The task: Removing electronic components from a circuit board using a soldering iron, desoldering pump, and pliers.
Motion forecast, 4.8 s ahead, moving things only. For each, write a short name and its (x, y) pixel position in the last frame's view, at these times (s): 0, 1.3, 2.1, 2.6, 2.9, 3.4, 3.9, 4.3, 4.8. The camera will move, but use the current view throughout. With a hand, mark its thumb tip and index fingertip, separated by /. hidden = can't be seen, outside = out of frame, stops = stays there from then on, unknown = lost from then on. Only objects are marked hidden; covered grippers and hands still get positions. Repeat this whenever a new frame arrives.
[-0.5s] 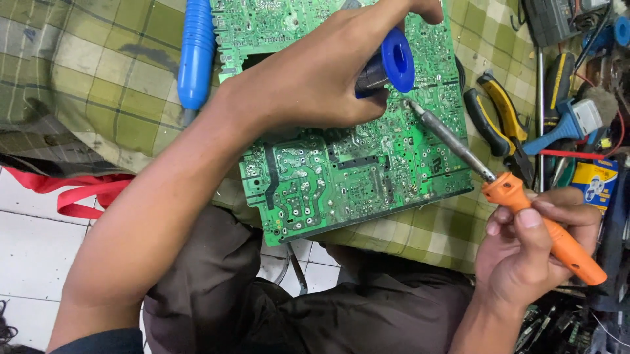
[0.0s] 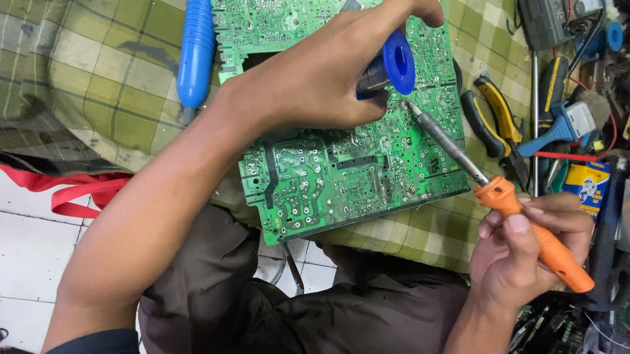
left hand: (384, 102)/(433, 34) (384, 104)/(441, 36) (385, 105)/(445, 36) (385, 106)/(445, 34) (386, 104)/(444, 34) (384, 106)/(442, 37) stops
right hand: (517, 216)/(534, 221) (511, 220)/(529, 230) (504, 221)/(521, 230) (501, 221)/(517, 231) (504, 222)/(521, 232) (501, 222)/(520, 232) (511, 216)/(529, 225) (514, 216)/(533, 223) (513, 214)/(535, 224)

